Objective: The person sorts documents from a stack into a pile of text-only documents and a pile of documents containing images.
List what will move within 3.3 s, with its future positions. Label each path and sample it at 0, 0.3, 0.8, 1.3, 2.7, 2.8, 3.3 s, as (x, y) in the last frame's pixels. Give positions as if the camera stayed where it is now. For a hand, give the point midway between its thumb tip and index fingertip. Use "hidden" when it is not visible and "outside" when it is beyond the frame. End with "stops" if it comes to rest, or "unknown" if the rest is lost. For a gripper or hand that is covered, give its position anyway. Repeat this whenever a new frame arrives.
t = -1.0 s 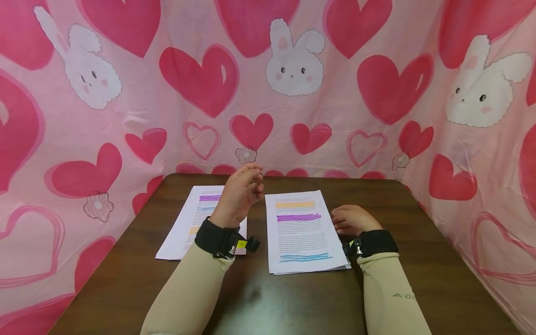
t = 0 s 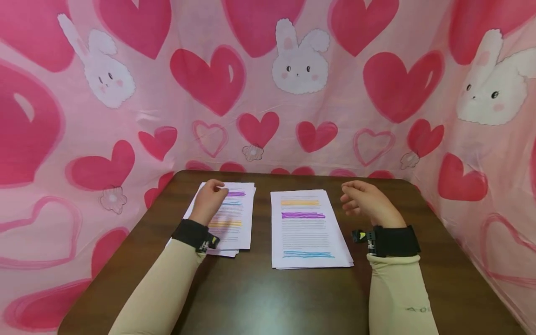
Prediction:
sheet with purple, blue and orange highlights: (228, 216) (228, 216) (223, 218) (211, 212) (248, 175) (258, 171) (318, 164)
left hand: (220, 188) (190, 213) (190, 218) (175, 215) (210, 183) (218, 180) (272, 175)
right hand: (340, 189) (342, 185) (345, 187) (345, 187) (338, 187) (337, 186) (362, 167)

